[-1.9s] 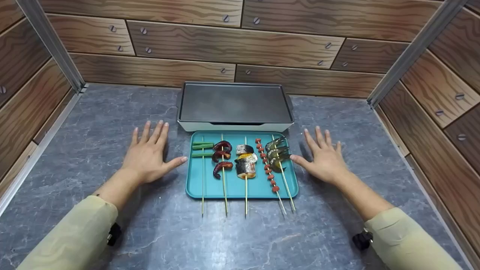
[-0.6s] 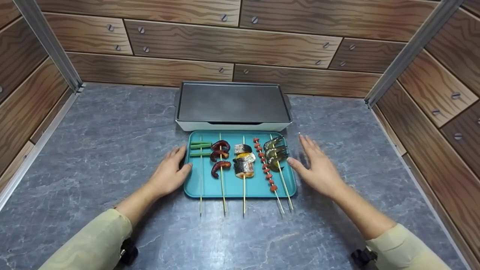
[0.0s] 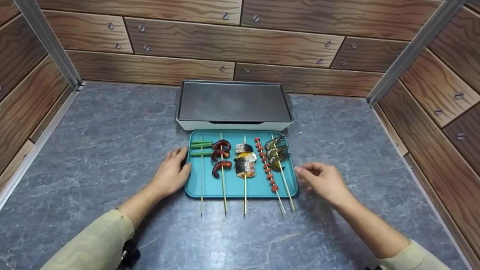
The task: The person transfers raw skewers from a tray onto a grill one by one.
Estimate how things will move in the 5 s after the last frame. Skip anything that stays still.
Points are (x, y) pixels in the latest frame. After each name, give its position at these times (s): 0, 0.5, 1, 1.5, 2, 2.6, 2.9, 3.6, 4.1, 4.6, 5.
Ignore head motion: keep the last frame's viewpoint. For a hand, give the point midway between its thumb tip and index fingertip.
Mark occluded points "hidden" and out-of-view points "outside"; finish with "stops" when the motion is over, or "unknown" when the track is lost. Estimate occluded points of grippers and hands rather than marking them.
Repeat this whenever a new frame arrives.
greenish shrimp skewer: (279, 160) (279, 160) (279, 160) (279, 160) (279, 159) (280, 160) (281, 159) (281, 120) (278, 103) stops
right hand: (302, 173) (300, 194) (296, 200) (294, 201) (294, 201) (296, 199) (299, 201) (297, 168) (289, 145) (287, 140) (286, 139)

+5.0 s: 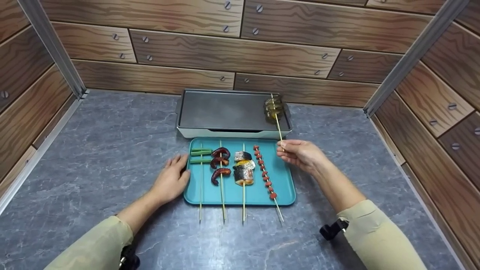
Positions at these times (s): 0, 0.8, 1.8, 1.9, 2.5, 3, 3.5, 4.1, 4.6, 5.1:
right hand: (284, 148) (282, 145) (284, 144) (285, 145) (297, 173) (297, 201) (288, 212) (279, 214) stops

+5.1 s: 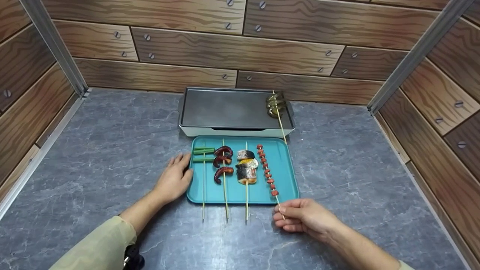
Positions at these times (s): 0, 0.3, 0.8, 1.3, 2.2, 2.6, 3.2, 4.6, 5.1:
small red sausage skewer: (269, 175) (270, 174) (271, 172) (274, 167) (269, 142) (264, 128) (259, 111) stops
right hand: (282, 212) (283, 212) (284, 211) (285, 209) (281, 186) (275, 170) (267, 149) (263, 137) (264, 137)

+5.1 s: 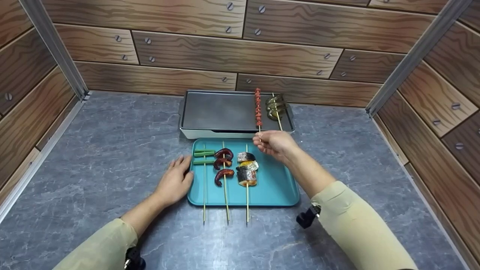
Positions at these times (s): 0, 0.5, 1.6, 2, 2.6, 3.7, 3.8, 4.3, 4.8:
right hand: (264, 139) (265, 139) (270, 157) (275, 187) (265, 218) (250, 217) (250, 217) (250, 216) (252, 213)

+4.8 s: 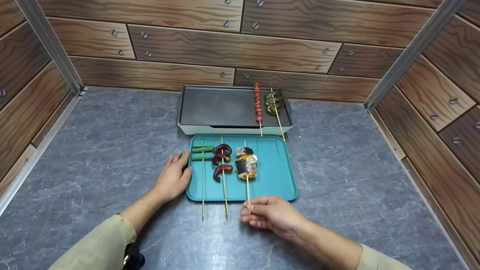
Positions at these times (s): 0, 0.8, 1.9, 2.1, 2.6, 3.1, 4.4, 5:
silver fish chunk skewer: (247, 169) (246, 167) (247, 132) (246, 123) (242, 110) (245, 103) (241, 107) (241, 108)
right hand: (251, 208) (254, 207) (254, 180) (252, 170) (249, 149) (250, 138) stops

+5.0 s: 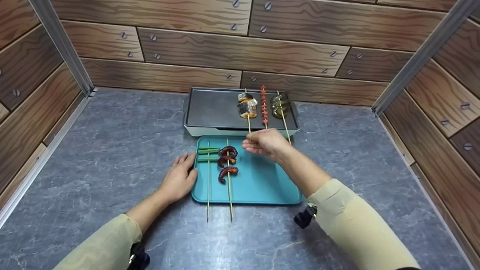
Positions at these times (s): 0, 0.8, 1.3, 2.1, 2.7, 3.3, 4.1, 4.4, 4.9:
left hand: (204, 163) (204, 163) (203, 159) (232, 183) (236, 207) (239, 211) (244, 207) (244, 205) (244, 203)
right hand: (255, 140) (283, 157) (292, 169) (288, 173) (289, 174) unknown

